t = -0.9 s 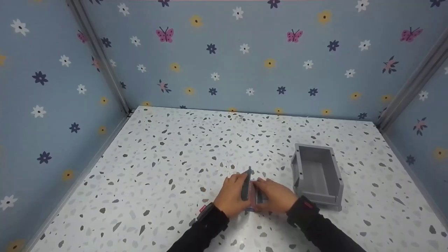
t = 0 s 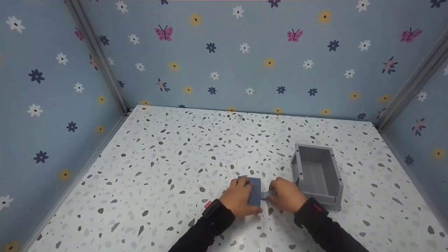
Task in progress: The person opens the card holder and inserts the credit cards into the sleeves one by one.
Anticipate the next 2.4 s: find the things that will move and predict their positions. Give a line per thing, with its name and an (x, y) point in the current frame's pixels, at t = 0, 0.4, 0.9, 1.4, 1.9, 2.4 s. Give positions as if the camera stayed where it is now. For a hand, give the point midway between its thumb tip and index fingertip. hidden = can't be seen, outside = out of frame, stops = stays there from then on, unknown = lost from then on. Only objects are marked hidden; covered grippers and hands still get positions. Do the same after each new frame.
right hand: (265, 192) (259, 187) (250, 188) stops

